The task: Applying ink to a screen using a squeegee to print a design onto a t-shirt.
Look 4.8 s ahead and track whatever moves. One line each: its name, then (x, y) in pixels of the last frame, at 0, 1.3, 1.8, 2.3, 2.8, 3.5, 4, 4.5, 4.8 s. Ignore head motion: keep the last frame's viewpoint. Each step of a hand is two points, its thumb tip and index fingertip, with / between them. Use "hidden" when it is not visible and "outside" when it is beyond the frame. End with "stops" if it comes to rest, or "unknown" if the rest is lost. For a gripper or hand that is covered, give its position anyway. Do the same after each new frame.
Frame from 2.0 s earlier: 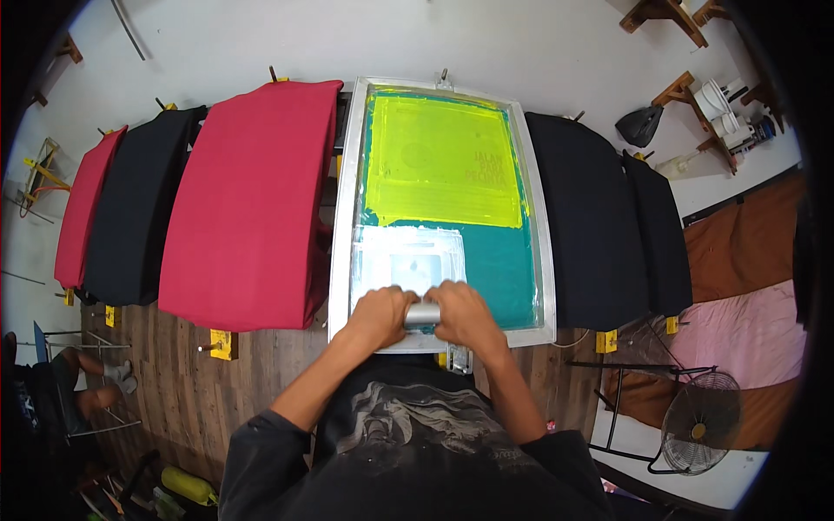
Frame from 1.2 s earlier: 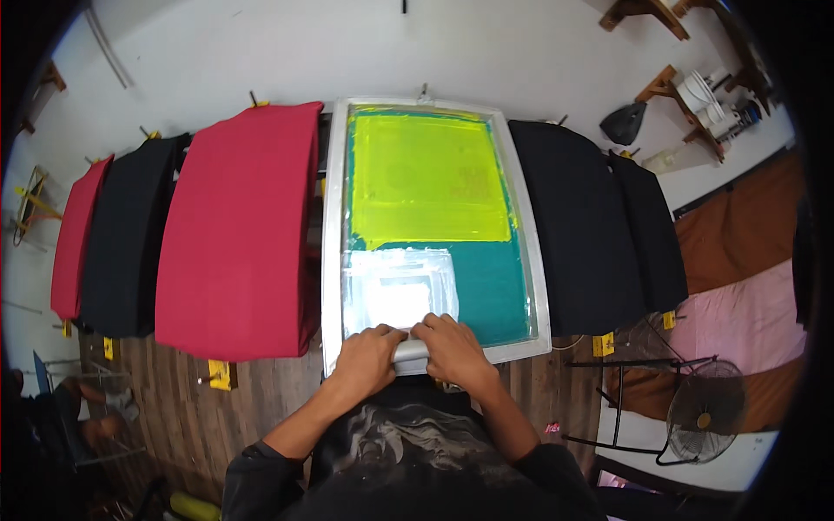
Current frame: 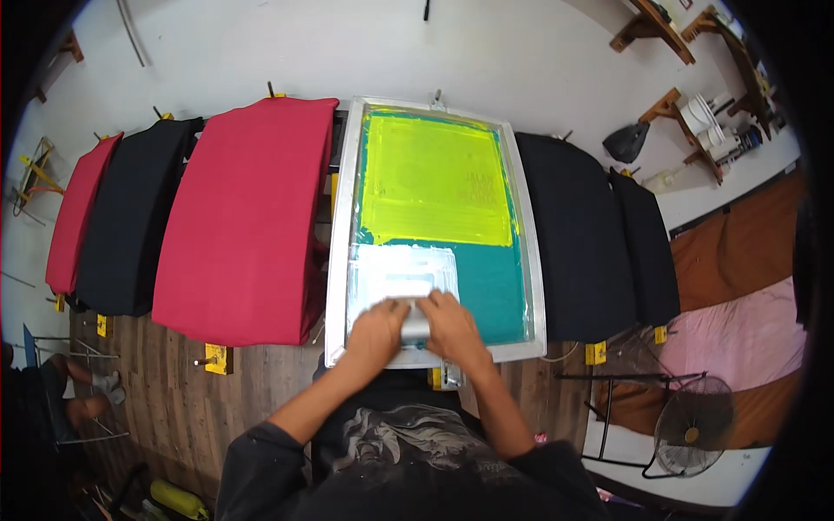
aluminum-handled squeegee: (414, 323) (410, 330) (412, 316) (407, 316) (400, 320) (420, 328) (417, 313) (398, 322) (397, 327)
left hand: (391, 330)/(405, 308) (387, 336)/(403, 315) (389, 318)/(404, 302) (387, 318)/(401, 304) (378, 324)/(393, 305) (394, 334)/(407, 318) (392, 317)/(408, 301) (376, 327)/(395, 306) (373, 337)/(391, 318)
right hand: (434, 333)/(423, 306) (430, 337)/(421, 315) (430, 322)/(421, 303) (426, 326)/(417, 306) (419, 322)/(410, 307) (435, 343)/(423, 317) (436, 322)/(423, 299) (418, 326)/(412, 308) (418, 332)/(408, 320)

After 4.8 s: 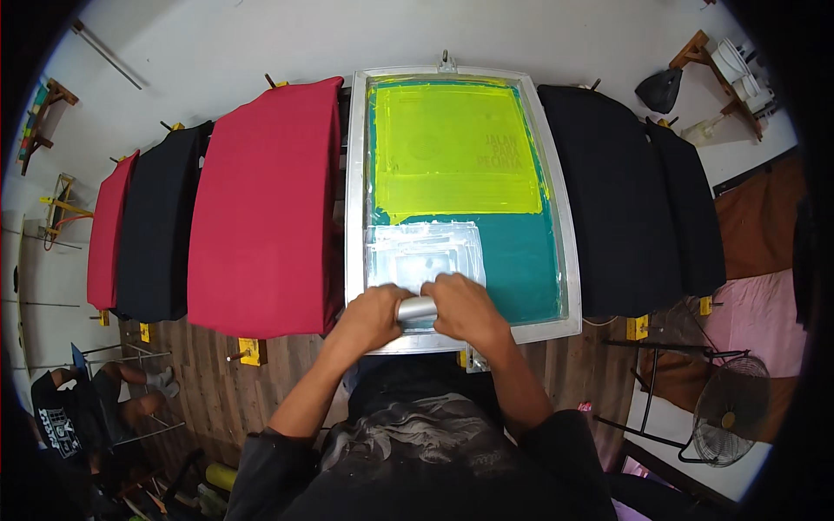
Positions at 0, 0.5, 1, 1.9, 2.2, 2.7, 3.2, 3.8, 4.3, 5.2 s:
aluminum-handled squeegee: (417, 309) (405, 290) (446, 252) (430, 283) (423, 306) (442, 311) (432, 281) (425, 267) (429, 324) (423, 324)
left hand: (393, 321)/(411, 299) (385, 300)/(403, 277) (421, 268)/(437, 255) (406, 287)/(428, 265) (400, 318)/(421, 287) (422, 318)/(431, 292) (405, 294)/(424, 265) (404, 281)/(421, 255) (405, 336)/(424, 307) (403, 333)/(420, 305)
right hand: (440, 312)/(429, 300) (431, 293)/(417, 279) (468, 263)/(455, 250) (454, 286)/(442, 267) (448, 311)/(431, 290) (465, 320)/(444, 293) (456, 290)/(438, 268) (453, 269)/(437, 254) (454, 325)/(437, 307) (447, 329)/(434, 305)

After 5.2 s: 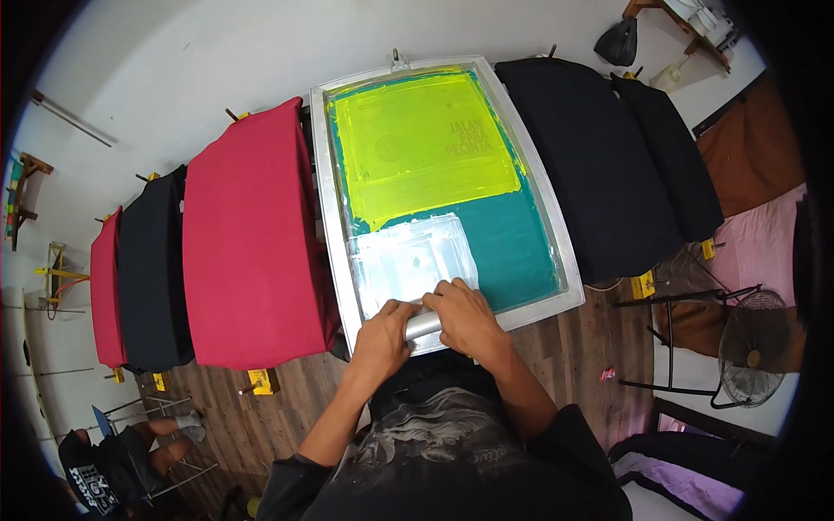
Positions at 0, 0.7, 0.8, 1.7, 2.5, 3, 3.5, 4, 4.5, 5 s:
aluminum-handled squeegee: (422, 323) (442, 329) (441, 321) (444, 319) (439, 323) (440, 325) (442, 322) (440, 318) (411, 267) (430, 328)
left hand: (403, 336)/(415, 305) (422, 346)/(430, 316) (419, 337)/(427, 309) (423, 333)/(430, 307) (418, 349)/(428, 310) (416, 351)/(427, 310) (422, 346)/(429, 308) (419, 331)/(427, 304) (396, 285)/(408, 270) (409, 347)/(423, 311)
right hand: (448, 324)/(429, 303) (468, 327)/(444, 309) (465, 318)/(442, 302) (466, 327)/(449, 303) (494, 354)/(497, 352) (493, 352)/(503, 357) (496, 348)/(506, 353) (457, 337)/(454, 302) (435, 277)/(428, 263) (455, 325)/(437, 304)

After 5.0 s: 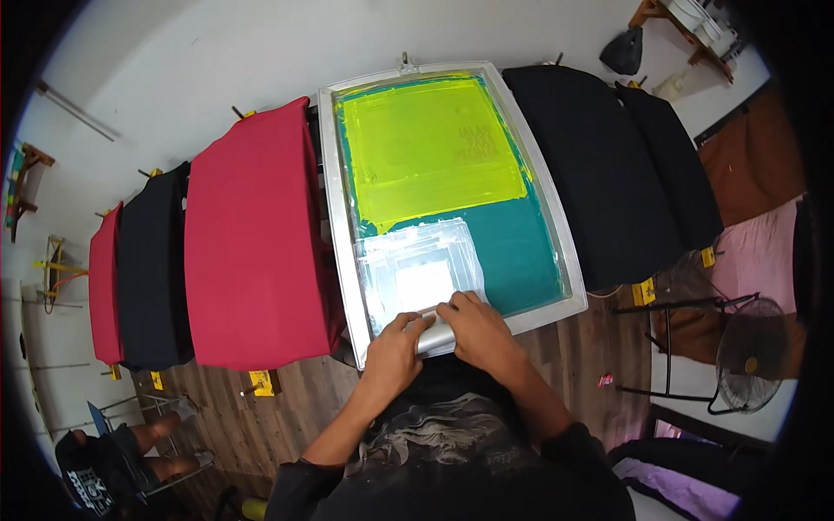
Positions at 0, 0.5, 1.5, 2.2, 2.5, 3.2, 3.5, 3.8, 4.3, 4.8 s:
aluminum-handled squeegee: (435, 333) (431, 330) (420, 288) (431, 281) (442, 327) (443, 325) (430, 303) (434, 316) (428, 317) (431, 325)
left hand: (414, 352)/(429, 316) (408, 348)/(428, 311) (400, 308)/(419, 274) (405, 299)/(426, 268) (417, 346)/(436, 310) (420, 343)/(434, 308) (410, 325)/(423, 290) (411, 337)/(430, 302) (406, 343)/(425, 303) (409, 349)/(429, 310)
right hand: (461, 331)/(443, 310) (452, 326)/(440, 310) (451, 295)/(435, 275) (461, 287)/(440, 267) (469, 333)/(450, 306) (475, 330)/(448, 303) (459, 314)/(436, 286) (463, 323)/(440, 297) (453, 323)/(439, 302) (455, 328)/(441, 308)

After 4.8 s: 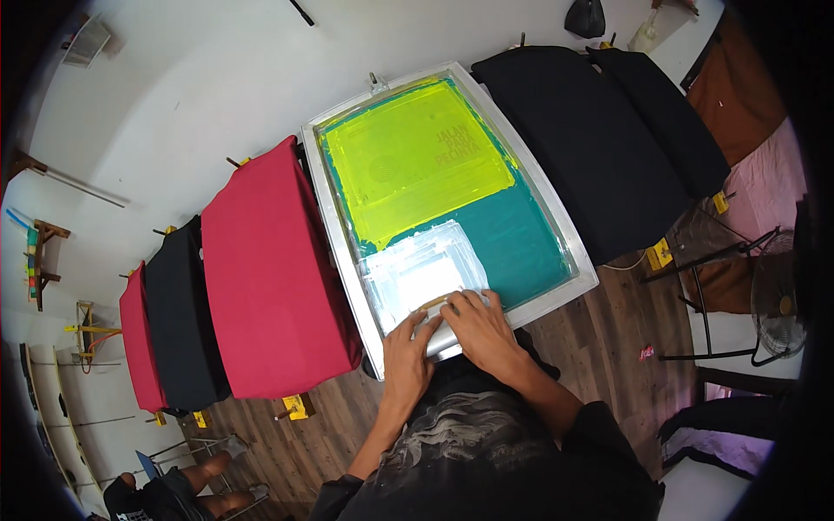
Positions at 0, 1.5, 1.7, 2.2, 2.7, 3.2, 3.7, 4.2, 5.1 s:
aluminum-handled squeegee: (440, 328) (440, 334) (440, 324) (443, 328) (445, 333) (449, 342) (418, 282) (437, 324) (440, 300)
left hand: (424, 355)/(435, 314) (422, 363)/(434, 320) (426, 360)/(434, 315) (427, 363)/(436, 319) (429, 368)/(438, 324) (431, 371)/(442, 327) (403, 299)/(413, 270) (419, 345)/(429, 307) (418, 323)/(424, 295)
right hand: (464, 327)/(447, 310) (467, 333)/(447, 315) (460, 327)/(447, 310) (463, 332)/(450, 313) (465, 336)/(451, 318) (474, 339)/(455, 323) (442, 277)/(426, 267) (465, 322)/(443, 305) (466, 302)/(442, 286)

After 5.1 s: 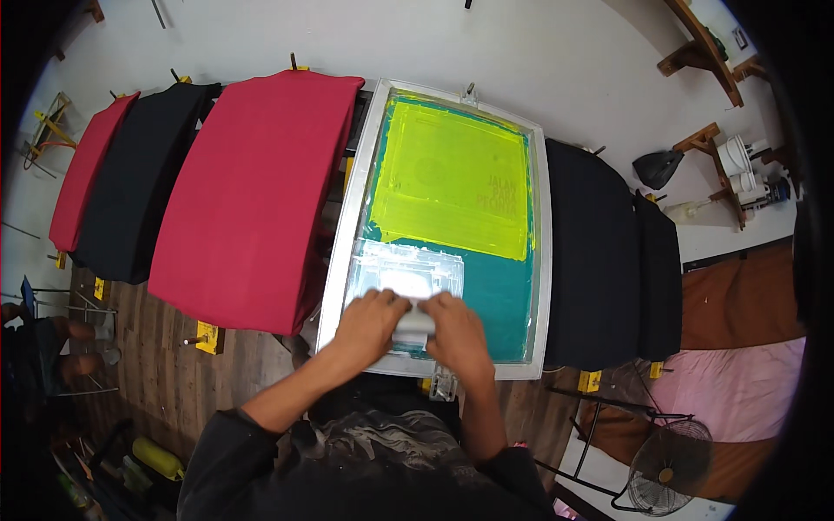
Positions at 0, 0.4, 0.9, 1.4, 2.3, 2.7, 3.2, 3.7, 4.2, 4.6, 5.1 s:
aluminum-handled squeegee: (416, 319) (421, 278) (417, 348) (409, 343) (397, 354) (404, 275) (405, 347) (410, 351) (421, 305) (421, 332) (422, 302)
left hand: (384, 327)/(404, 307) (394, 281)/(408, 270) (390, 350)/(402, 337) (384, 353)/(405, 325) (375, 362)/(397, 329) (381, 281)/(402, 262) (380, 355)/(402, 333) (383, 360)/(407, 332) (396, 310)/(414, 294) (393, 339)/(408, 321) (393, 308)/(411, 289)
right hand: (437, 334)/(424, 308) (438, 288)/(429, 270) (434, 358)/(421, 335) (430, 360)/(419, 328) (423, 360)/(410, 335) (428, 281)/(418, 265) (430, 352)/(417, 333) (431, 366)/(418, 333) (443, 315)/(429, 294) (440, 337)/(426, 319) (438, 312)/(429, 290)

